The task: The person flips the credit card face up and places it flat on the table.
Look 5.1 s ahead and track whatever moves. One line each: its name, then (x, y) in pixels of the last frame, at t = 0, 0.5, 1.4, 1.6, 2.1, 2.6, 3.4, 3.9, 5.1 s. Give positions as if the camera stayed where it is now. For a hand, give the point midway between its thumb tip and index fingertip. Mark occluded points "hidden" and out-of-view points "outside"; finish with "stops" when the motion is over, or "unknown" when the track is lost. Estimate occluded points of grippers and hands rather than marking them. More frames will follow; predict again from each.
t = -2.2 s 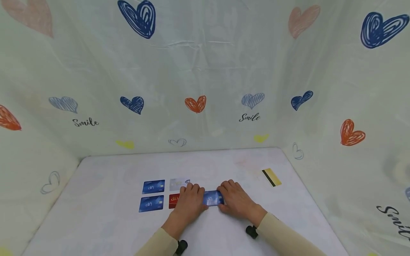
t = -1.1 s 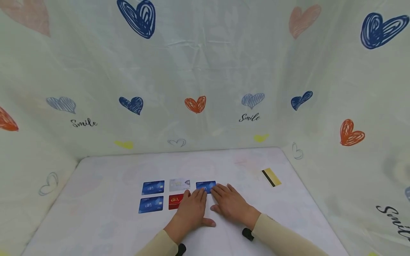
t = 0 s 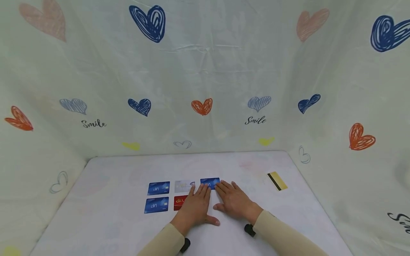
gold card with black stripe: (277, 181) (277, 181) (277, 181) (277, 181) (278, 182) (271, 182) (239, 200) (220, 211) (211, 216)

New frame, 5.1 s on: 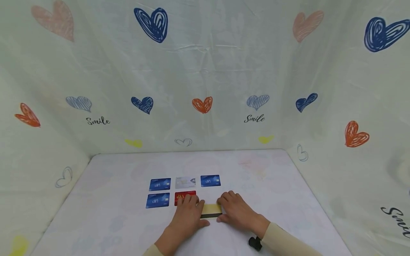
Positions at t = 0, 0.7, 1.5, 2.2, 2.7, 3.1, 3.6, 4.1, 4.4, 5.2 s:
left hand: (204, 217) (204, 217) (203, 217) (205, 211) (210, 209) (211, 210) (207, 210) stops
right hand: (215, 214) (215, 214) (216, 214) (214, 212) (211, 211) (211, 211) (212, 209) (217, 209) (219, 207) (220, 206)

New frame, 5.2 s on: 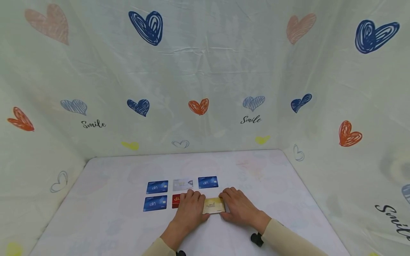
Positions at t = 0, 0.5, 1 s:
left hand: (205, 210) (206, 214) (212, 223)
right hand: (218, 207) (218, 209) (218, 218)

